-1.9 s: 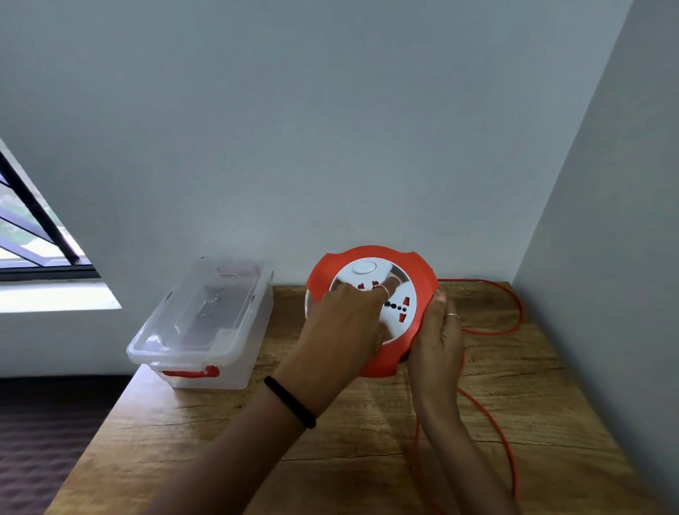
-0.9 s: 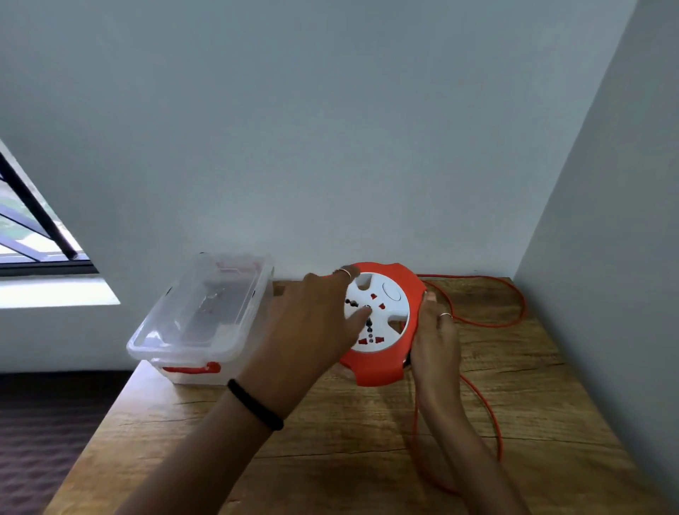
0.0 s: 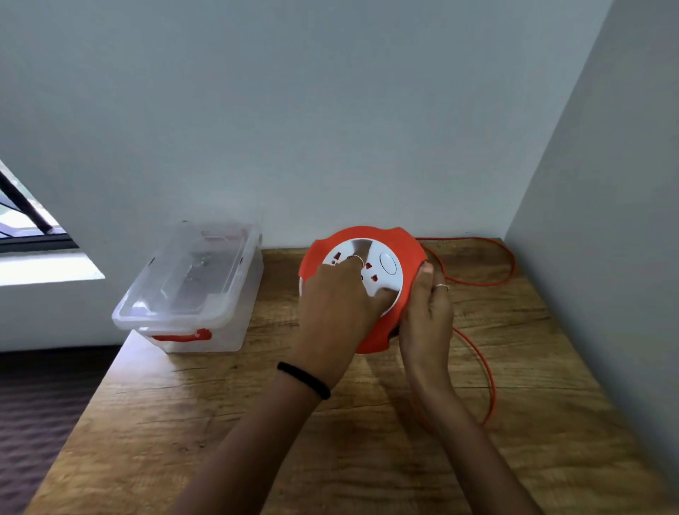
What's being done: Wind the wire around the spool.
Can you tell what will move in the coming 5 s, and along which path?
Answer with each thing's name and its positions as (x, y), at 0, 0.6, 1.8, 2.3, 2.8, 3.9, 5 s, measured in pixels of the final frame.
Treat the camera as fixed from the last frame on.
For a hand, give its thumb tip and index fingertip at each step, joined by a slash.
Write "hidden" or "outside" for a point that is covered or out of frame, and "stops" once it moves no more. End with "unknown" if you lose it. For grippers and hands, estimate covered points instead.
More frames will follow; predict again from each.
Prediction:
orange and white extension cord reel: (361, 287) (361, 306) (338, 306) (356, 312) (357, 310) (380, 299) (384, 311)
left hand: (390, 278)/(361, 243) (365, 312)/(401, 272) (336, 314)/(377, 279) (355, 324)/(392, 281) (356, 318)/(402, 312) (401, 310)/(398, 254) (371, 294)/(387, 259)
right hand: (430, 266)/(404, 264) (420, 278)/(396, 301) (431, 231)/(401, 267) (417, 266)/(391, 298) (415, 261)/(396, 308) (444, 272)/(418, 298) (435, 271)/(423, 308)

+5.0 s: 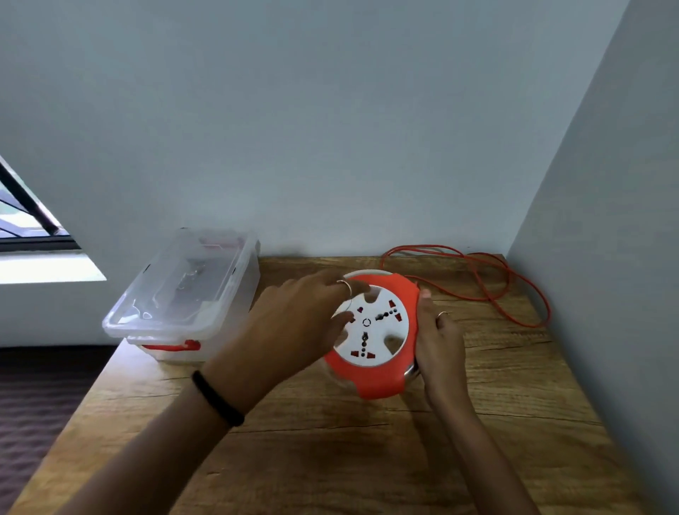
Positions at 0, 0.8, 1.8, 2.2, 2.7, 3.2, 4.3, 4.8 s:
orange and white extension cord reel: (369, 331) (368, 328) (380, 322) (383, 322) (375, 329) (378, 315) (379, 317) (359, 315)
left hand: (355, 314)/(373, 278) (397, 326)/(376, 273) (375, 313)/(413, 265) (397, 322)/(384, 270) (413, 318)/(374, 278) (404, 307)/(379, 261) (389, 320)/(372, 256) (354, 338)/(319, 258)
right hand: (425, 291)/(410, 329) (430, 290)/(415, 330) (446, 287)/(426, 328) (448, 289)/(423, 322) (441, 293)/(420, 327) (446, 298)/(414, 315) (448, 297)/(413, 323) (418, 310)/(385, 317)

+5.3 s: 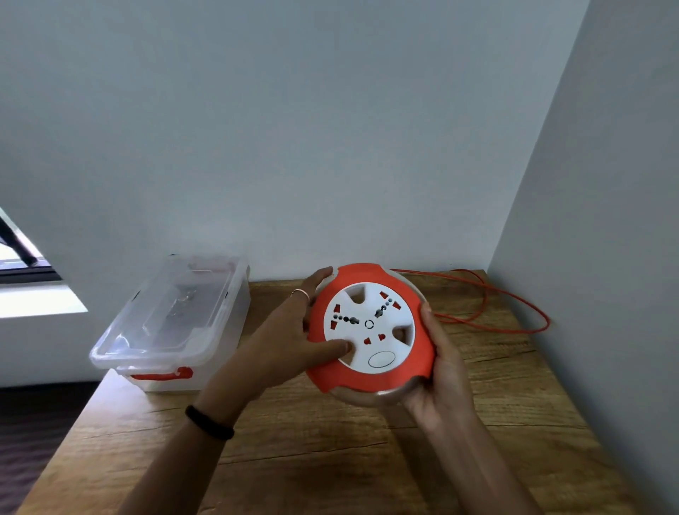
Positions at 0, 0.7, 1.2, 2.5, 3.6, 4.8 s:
orange and white extension cord reel: (371, 331) (368, 332) (378, 334) (363, 335) (379, 311) (349, 352)
left hand: (356, 344)/(335, 265) (402, 317)/(377, 277) (406, 346)/(393, 295) (396, 339)/(371, 318) (406, 295)/(373, 291) (375, 373)/(359, 336)
right hand: (419, 306)/(382, 306) (433, 308)/(389, 306) (445, 313)/(398, 310) (420, 307)/(384, 310) (443, 317)/(397, 325) (401, 302)/(394, 348)

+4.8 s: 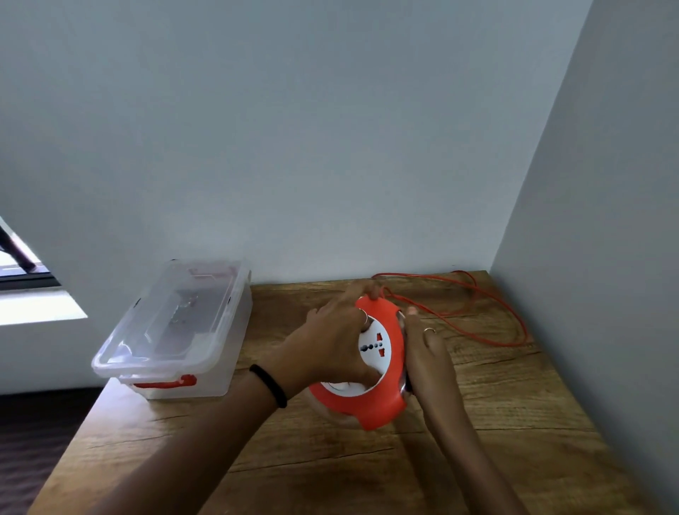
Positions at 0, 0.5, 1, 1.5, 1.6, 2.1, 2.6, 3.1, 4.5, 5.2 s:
orange and white extension cord reel: (355, 359) (365, 338) (364, 340) (361, 345) (359, 347) (363, 348) (345, 357) (367, 339) (365, 334) (350, 344)
left hand: (382, 380)/(365, 341) (371, 333)/(370, 287) (388, 331)/(370, 281) (382, 350)/(378, 292) (381, 352)/(375, 294) (358, 352)/(409, 328) (333, 353)/(393, 349) (366, 326)/(381, 277) (384, 332)/(386, 281) (344, 340)/(402, 339)
right hand: (407, 308)/(401, 354) (421, 315)/(395, 347) (425, 315)/(397, 341) (418, 313)/(405, 355) (416, 314)/(405, 358) (420, 311)/(391, 351) (402, 321)/(382, 363) (417, 312)/(389, 324) (426, 312)/(398, 329) (411, 318)/(382, 331)

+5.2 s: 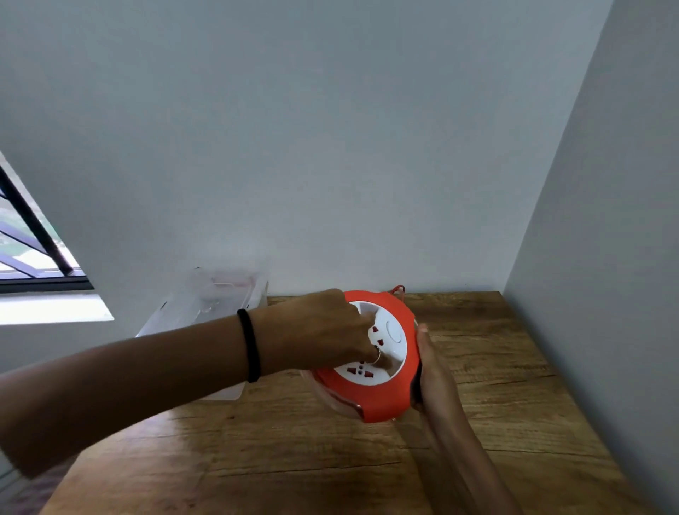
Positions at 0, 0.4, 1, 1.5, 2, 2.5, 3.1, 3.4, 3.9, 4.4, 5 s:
orange and white extension cord reel: (360, 351) (382, 343) (377, 347) (377, 349) (386, 343) (384, 342) (377, 344) (373, 352) (369, 351) (375, 350) (382, 341)
left hand: (354, 347)/(410, 349) (385, 320)/(405, 282) (404, 346)/(384, 299) (377, 355)/(404, 319) (373, 330)/(413, 306) (404, 340)/(387, 296) (406, 339)/(387, 299) (375, 357)/(403, 320) (354, 349)/(403, 334) (396, 349)/(381, 301) (406, 339)/(391, 292)
right hand: (419, 330)/(391, 341) (438, 314)/(407, 332) (431, 319)/(406, 342) (430, 312)/(407, 349) (440, 312)/(408, 333) (436, 312)/(407, 326) (433, 316)/(409, 338) (426, 319)/(400, 348) (422, 323)/(391, 337) (430, 325)/(403, 333) (442, 317)/(409, 331)

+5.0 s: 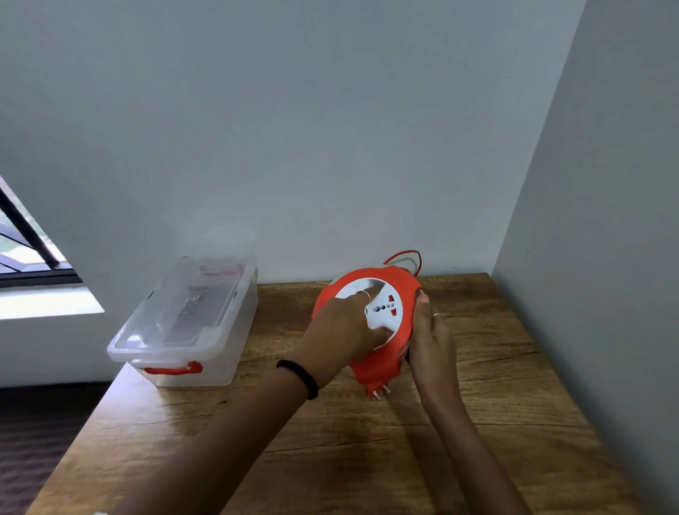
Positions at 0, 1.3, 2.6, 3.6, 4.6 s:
left hand: (391, 319)/(377, 274) (402, 324)/(381, 277) (361, 318)/(403, 293) (401, 313)/(383, 272) (353, 306)/(377, 272)
right hand: (425, 296)/(394, 312) (430, 296)/(405, 304) (432, 288)/(402, 305) (434, 288)/(407, 301) (420, 292)/(395, 317)

